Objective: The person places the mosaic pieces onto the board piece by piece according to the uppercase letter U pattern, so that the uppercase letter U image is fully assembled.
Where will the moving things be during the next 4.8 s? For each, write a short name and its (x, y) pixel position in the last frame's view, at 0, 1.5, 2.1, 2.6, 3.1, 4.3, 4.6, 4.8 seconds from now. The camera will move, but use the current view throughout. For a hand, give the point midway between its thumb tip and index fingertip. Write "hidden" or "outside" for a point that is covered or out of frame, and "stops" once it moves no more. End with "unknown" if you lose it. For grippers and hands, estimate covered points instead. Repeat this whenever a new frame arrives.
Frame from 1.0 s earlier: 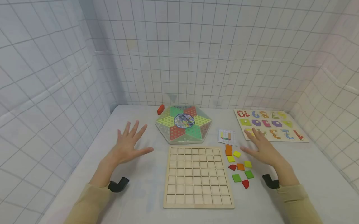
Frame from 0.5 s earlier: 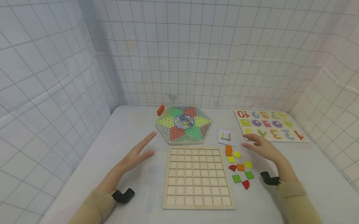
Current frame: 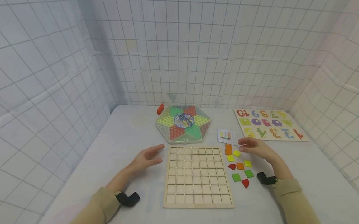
yellow square tile: (237, 153) (237, 153) (237, 153) (237, 152) (237, 151) (205, 138) (193, 142) (186, 145)
left hand: (158, 153) (164, 166) unknown
right hand: (234, 145) (231, 153) (231, 154) (231, 154) (231, 152) (200, 139) (187, 142) (181, 145)

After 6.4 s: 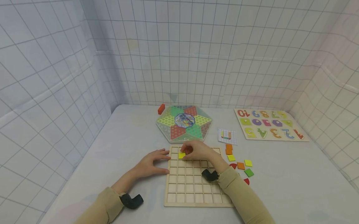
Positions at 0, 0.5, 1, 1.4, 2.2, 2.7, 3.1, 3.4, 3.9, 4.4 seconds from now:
right hand: (176, 155) (176, 154) (191, 146) (212, 137) (231, 139) (235, 145) (235, 150) (235, 153) (236, 156) (237, 158)

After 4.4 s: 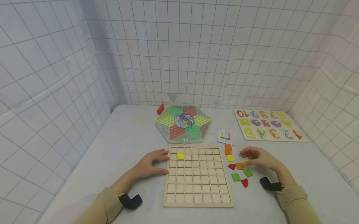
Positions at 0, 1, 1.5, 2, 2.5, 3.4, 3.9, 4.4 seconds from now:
yellow square tile: (247, 164) (247, 163) (247, 162) (246, 160) (246, 160) (234, 149) (211, 145) (188, 151)
right hand: (236, 159) (238, 161) (238, 161) (238, 160) (237, 160) (225, 149) (203, 145) (179, 150)

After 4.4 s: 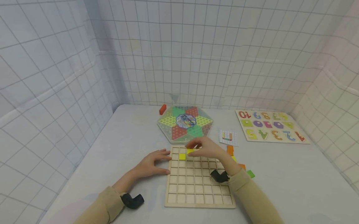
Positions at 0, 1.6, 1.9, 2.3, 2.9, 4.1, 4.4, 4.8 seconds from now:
yellow square tile: (190, 151) (182, 162) stops
right hand: (181, 150) (173, 163) (173, 164) (173, 163) (183, 160) (219, 151) (221, 152) (222, 153)

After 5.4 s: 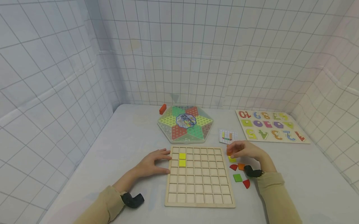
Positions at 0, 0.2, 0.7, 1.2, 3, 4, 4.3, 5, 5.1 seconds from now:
yellow square tile: (232, 159) (232, 159) (232, 158) (231, 158) (232, 156) (232, 156) (232, 156) (219, 147) (215, 148)
right hand: (223, 154) (224, 154) (225, 155) (226, 157) (227, 156) (227, 156) (227, 156) (214, 148) (210, 149)

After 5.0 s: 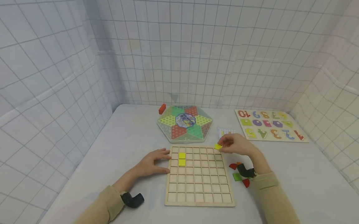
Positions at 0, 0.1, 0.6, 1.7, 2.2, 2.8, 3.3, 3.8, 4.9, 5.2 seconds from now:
yellow square tile: (218, 147) (214, 147) (195, 154) (181, 170) stops
right hand: (213, 148) (209, 148) (190, 155) (177, 171) (177, 170) (182, 163) (200, 153) (218, 154) (223, 160) (223, 161)

